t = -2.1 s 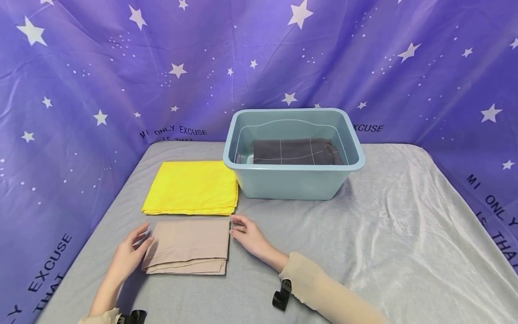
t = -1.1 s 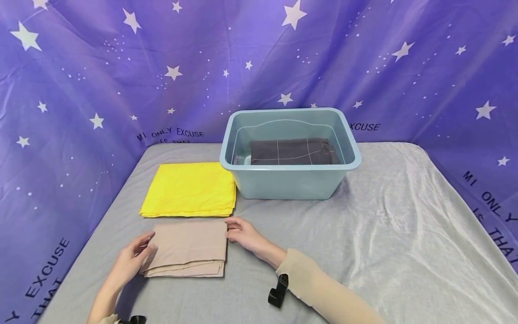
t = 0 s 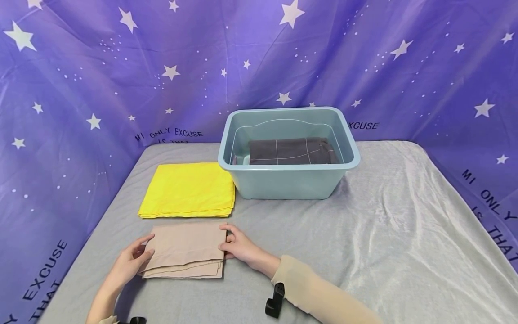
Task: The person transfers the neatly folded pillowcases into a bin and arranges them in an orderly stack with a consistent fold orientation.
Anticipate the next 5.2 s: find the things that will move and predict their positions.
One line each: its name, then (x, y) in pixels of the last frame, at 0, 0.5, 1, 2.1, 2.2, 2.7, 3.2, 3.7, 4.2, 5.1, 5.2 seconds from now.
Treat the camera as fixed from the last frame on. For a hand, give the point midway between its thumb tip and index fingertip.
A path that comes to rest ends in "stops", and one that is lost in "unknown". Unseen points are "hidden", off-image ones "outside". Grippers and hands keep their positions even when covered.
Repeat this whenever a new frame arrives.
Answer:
beige folded pillowcase: (185, 249) (185, 250) (184, 249) (182, 242) (182, 241) (182, 235) (183, 229) (185, 220) (190, 211) (209, 189) (213, 187)
left hand: (156, 244) (154, 245) (153, 243) (147, 237) (146, 236) (146, 230) (146, 223) (147, 215) (151, 205) (168, 180) (171, 177)
right hand: (221, 239) (221, 239) (220, 238) (220, 229) (221, 228) (223, 222) (225, 215) (228, 206) (233, 197) (256, 176) (259, 174)

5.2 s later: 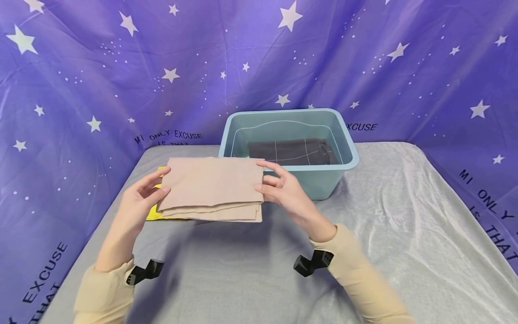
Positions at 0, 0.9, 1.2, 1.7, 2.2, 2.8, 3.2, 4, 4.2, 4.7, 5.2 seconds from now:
beige folded pillowcase: (213, 188) (240, 174) (247, 170) (263, 163) (275, 155) (282, 146) (286, 142) stops
left hand: (172, 178) (200, 163) (207, 160) (221, 153) (234, 145) (243, 137) (246, 133) (252, 130) (253, 130) stops
right hand: (259, 175) (287, 162) (295, 157) (310, 150) (321, 141) (326, 130) (329, 126) (331, 121) (330, 121) (330, 123) (330, 125)

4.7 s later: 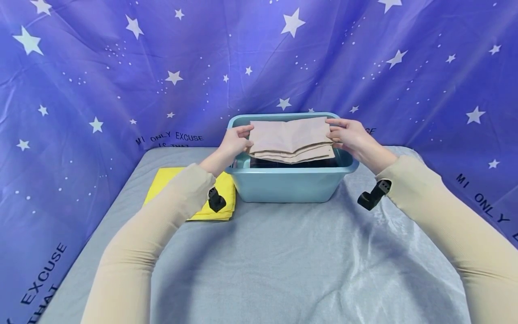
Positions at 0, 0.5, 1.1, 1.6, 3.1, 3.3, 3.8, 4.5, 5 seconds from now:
beige folded pillowcase: (291, 140) (290, 142) (285, 159) stops
left hand: (257, 133) (258, 135) (256, 136) (250, 143) (221, 165) (217, 169) (207, 176) (193, 182) (186, 185)
right hand: (331, 126) (331, 128) (316, 134) (312, 141) (289, 174) (283, 178) (271, 187) (263, 195) (257, 199)

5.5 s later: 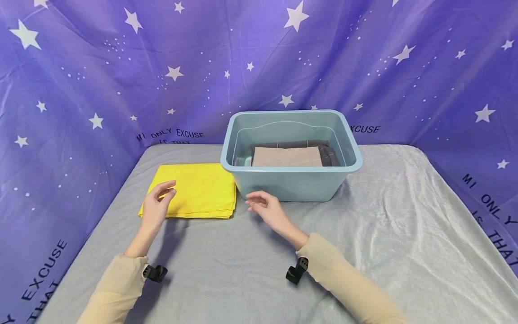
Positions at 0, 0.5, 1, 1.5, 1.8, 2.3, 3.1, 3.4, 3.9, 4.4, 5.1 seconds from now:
left hand: (176, 185) (170, 187) (165, 188) (159, 188) (155, 187) (148, 188) (149, 189) (150, 189) (150, 190) (151, 192) (151, 195)
right hand: (252, 201) (248, 203) (243, 205) (238, 203) (236, 202) (236, 200) (233, 195) stops

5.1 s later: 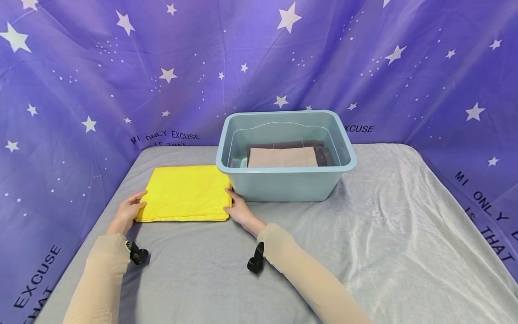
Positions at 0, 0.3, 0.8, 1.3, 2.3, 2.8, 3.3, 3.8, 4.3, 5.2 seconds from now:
yellow folded pillowcase: (186, 193) (186, 193) (184, 194) (179, 198) (167, 203) (160, 199) (163, 190) (171, 177) (191, 162) (230, 144)
left hand: (146, 197) (147, 198) (148, 194) (145, 191) (127, 198) (116, 197) (113, 188) (117, 175) (134, 159) (173, 138)
right hand: (228, 199) (228, 199) (227, 197) (219, 195) (209, 195) (206, 189) (210, 177) (222, 163) (244, 148) (287, 134)

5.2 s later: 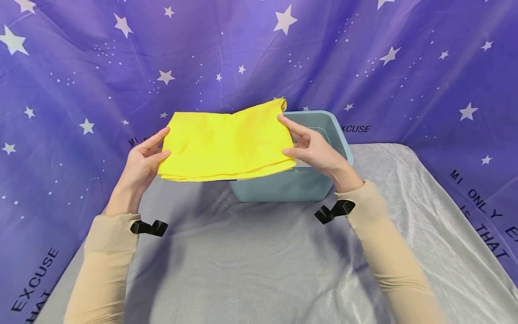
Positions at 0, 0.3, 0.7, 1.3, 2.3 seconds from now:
yellow folded pillowcase: (227, 145) (239, 141) (254, 137) (270, 134) (278, 135)
left hand: (171, 139) (184, 134) (199, 128) (216, 123) (230, 125)
right hand: (284, 134) (297, 131) (313, 125) (327, 121) (332, 121)

